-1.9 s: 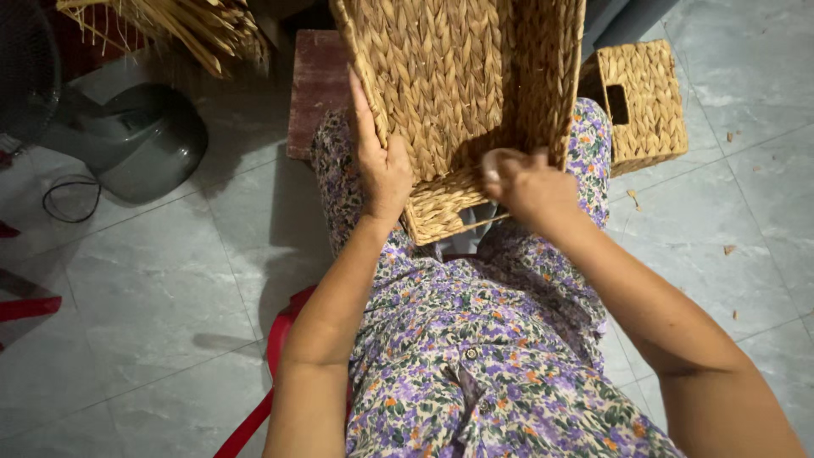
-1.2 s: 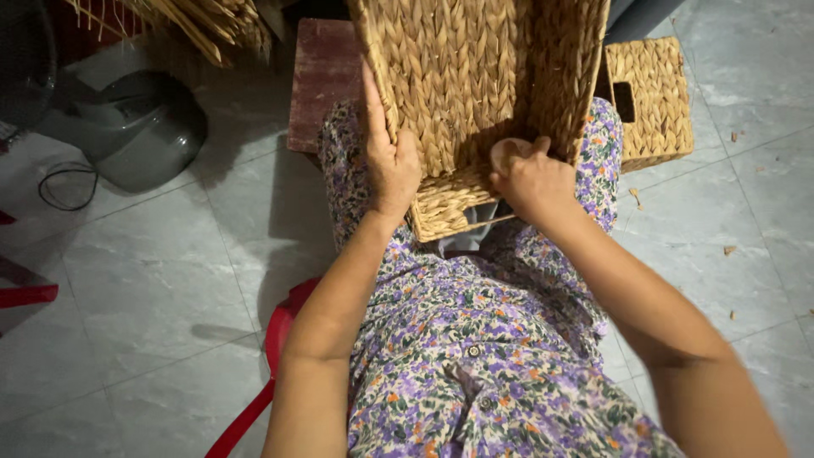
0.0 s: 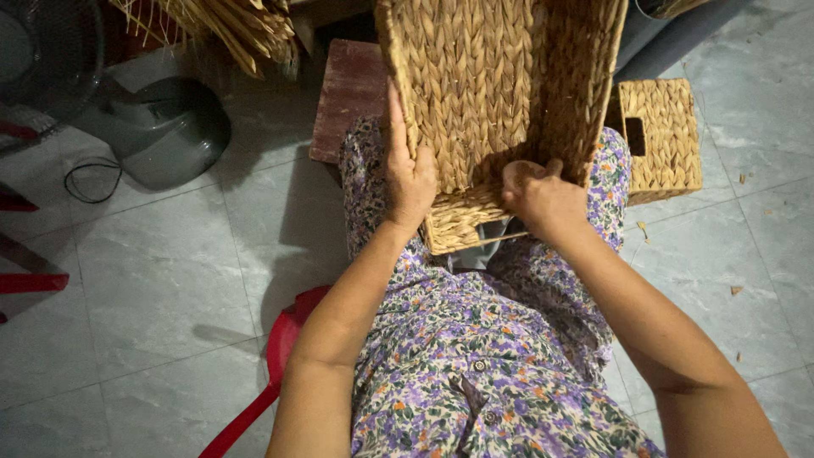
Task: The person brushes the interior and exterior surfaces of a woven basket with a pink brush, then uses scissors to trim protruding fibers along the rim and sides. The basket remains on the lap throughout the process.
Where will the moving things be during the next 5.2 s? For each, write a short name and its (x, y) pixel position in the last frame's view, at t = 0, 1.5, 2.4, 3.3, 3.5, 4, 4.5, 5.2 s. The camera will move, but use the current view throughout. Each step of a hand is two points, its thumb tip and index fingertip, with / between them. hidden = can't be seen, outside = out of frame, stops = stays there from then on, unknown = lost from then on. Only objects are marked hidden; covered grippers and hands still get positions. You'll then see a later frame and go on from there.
large woven basket: (499, 112) (496, 96) (535, 135) (552, 116) (560, 108) (559, 113) (555, 124) (557, 117)
pink oval brush: (520, 177) (522, 174) (523, 179) (444, 173) (480, 171) (444, 173) (542, 167) (573, 165)
left hand: (421, 140)/(389, 85) (423, 180)/(394, 127) (435, 113)/(517, 62) (413, 122)/(407, 49) (419, 126)/(406, 50) (425, 134)/(410, 55) (420, 144)/(409, 70) (425, 128)/(406, 61)
right hand: (493, 193)/(518, 184) (505, 193)/(525, 168) (514, 196)/(528, 160) (438, 195)/(448, 159) (475, 187)/(490, 156) (446, 198)/(468, 188) (529, 178)/(561, 187) (559, 176)/(594, 185)

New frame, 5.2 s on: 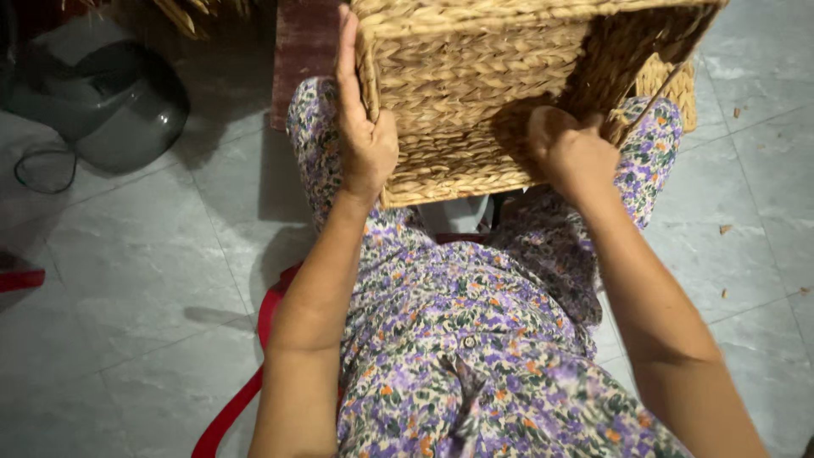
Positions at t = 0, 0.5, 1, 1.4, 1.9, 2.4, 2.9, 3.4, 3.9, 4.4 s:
large woven basket: (519, 83) (521, 86) (517, 58) (520, 53) (512, 65) (507, 63) (515, 59) (509, 59) stops
pink oval brush: (547, 127) (473, 133) (414, 141) (545, 113) (447, 136) (410, 153) (533, 124) (465, 128) (414, 139) (539, 116)
left hand: (383, 100)/(349, 29) (378, 106)/(349, 33) (376, 90)/(343, 6) (371, 84)/(342, 1) (369, 85)/(326, 9) (368, 80)/(326, 12) (369, 91)/(329, 7) (359, 95)/(319, 7) (361, 75)/outside (360, 85)/(314, 8)
right hand: (533, 139)/(568, 146) (478, 156)/(516, 164) (410, 169)/(429, 140) (535, 123)/(538, 96) (441, 161)/(478, 167) (411, 180)/(424, 146) (525, 136)/(554, 131) (462, 154)/(498, 157) (410, 162)/(442, 157) (527, 135)/(561, 136)

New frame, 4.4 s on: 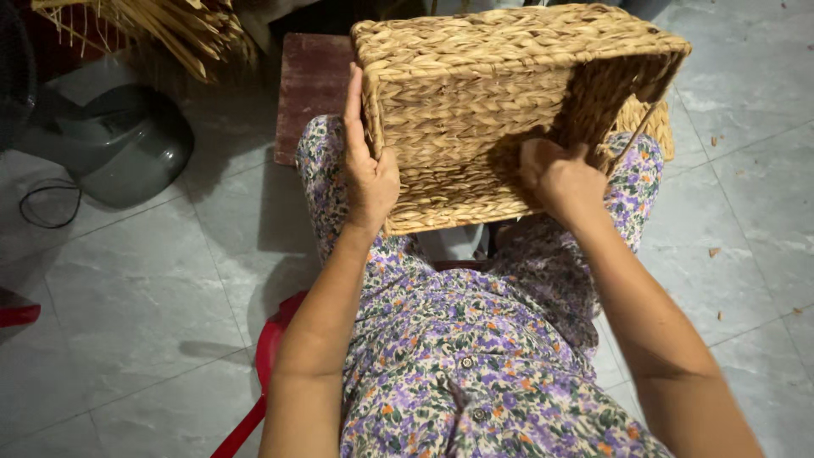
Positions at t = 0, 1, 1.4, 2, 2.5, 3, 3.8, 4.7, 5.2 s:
large woven basket: (509, 114) (507, 103) (500, 118) (500, 102) (508, 105) (512, 100) (516, 98) (508, 107) (508, 102)
pink oval brush: (537, 158) (431, 175) (528, 160) (423, 72) (427, 61) (557, 58) (513, 88) (423, 124) (554, 85)
left hand: (385, 136)/(353, 80) (374, 124)/(341, 62) (374, 141)/(339, 81) (363, 145)/(342, 82) (372, 147)/(350, 88) stops
right hand: (527, 174)/(558, 175) (428, 196)/(449, 178) (522, 173)/(535, 151) (428, 108)/(447, 67) (415, 99)/(462, 57) (518, 78)/(578, 52) (498, 109)/(535, 75) (419, 159)/(448, 96) (522, 110)/(589, 69)

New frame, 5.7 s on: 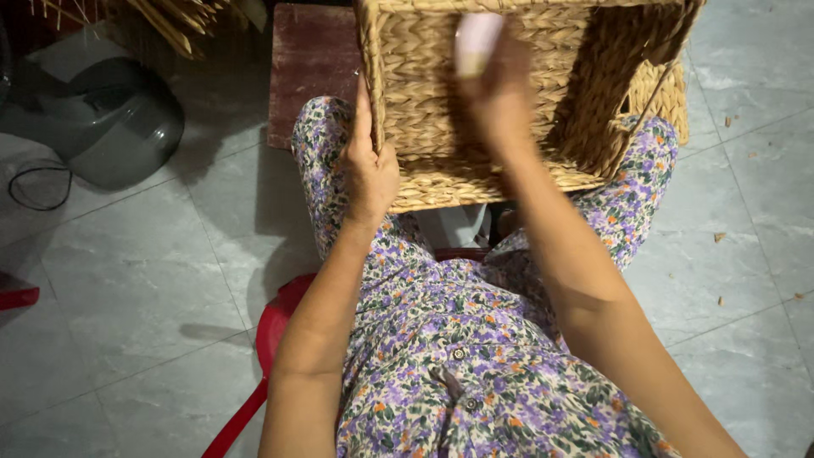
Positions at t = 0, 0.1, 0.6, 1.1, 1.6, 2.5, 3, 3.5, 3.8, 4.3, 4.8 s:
pink oval brush: (477, 42) (550, 37) (396, 51) (562, 38) (496, 37) (557, 78) (399, 111) (544, 80) (425, 51) (475, 35) (564, 42)
right hand: (466, 70)/(506, 13) (530, 76)/(588, 22) (396, 98)/(422, 29) (531, 64)/(601, 25) (472, 65)/(528, 14) (525, 106)/(598, 67) (401, 149)/(434, 108) (518, 104)/(575, 66) (433, 99)/(452, 40) (449, 66)/(493, 18) (531, 66)/(592, 30)

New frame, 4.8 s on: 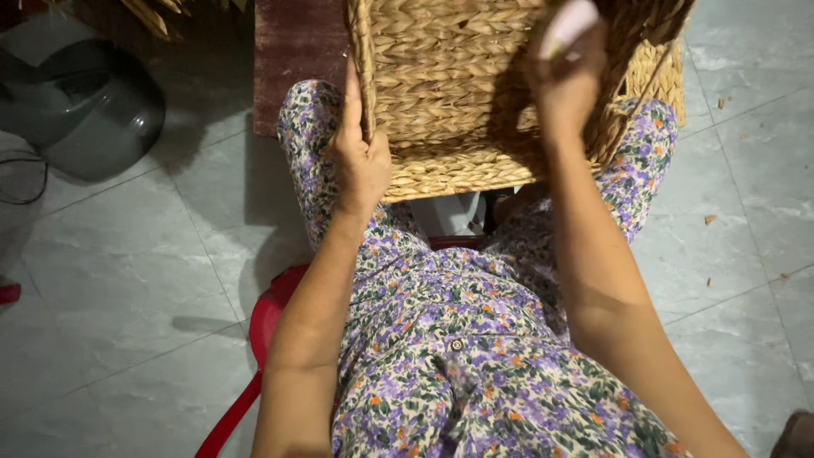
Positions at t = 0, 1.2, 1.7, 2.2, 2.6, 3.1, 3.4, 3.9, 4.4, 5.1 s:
large woven basket: (511, 79) (485, 89) (477, 91) (467, 98) (457, 100) (422, 83) (425, 96) (450, 94) (450, 73) (461, 105)
pink oval brush: (567, 28) (628, 114) (602, 115) (624, 91) (639, 103) (638, 104) (644, 115) (651, 100) (652, 93) (624, 133)
left hand: (374, 125)/(348, 62) (358, 122)/(358, 111) (363, 131)/(365, 117) (363, 97)/(362, 51) (336, 98)/(337, 82) (312, 123)/(304, 102) (315, 121)/(304, 96) (411, 154)/(407, 125) (381, 56)/(381, 40) (417, 64)/(404, 65)
right hand: (533, 53)/(596, 16) (597, 137)/(664, 107) (586, 132)/(631, 100) (646, 96)/(643, 64) (673, 113)/(642, 81) (670, 122)/(639, 86) (679, 132)/(646, 101) (686, 118)/(654, 91) (687, 110)/(654, 77) (648, 135)/(625, 105)

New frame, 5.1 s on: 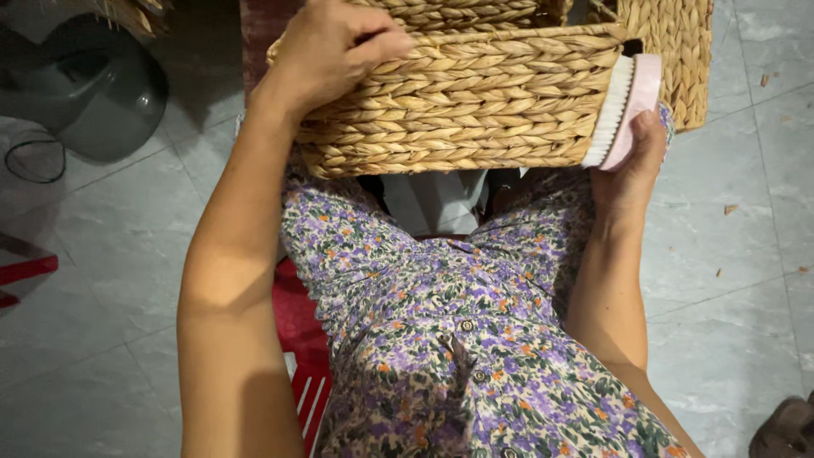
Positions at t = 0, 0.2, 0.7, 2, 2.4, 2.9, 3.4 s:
left hand: (408, 44)/(396, 43) (426, 58)/(404, 49) (464, 82)/(438, 55) (453, 88)/(474, 42) (437, 82)/(452, 77) (431, 35)/(410, 45) (322, 45)/(314, 53)
right hand: (648, 117)/(631, 80) (655, 113)/(645, 76) (648, 112)/(643, 72) (653, 107)/(645, 70) (652, 108)/(644, 72) (653, 110)/(646, 72) (644, 105)/(643, 63)

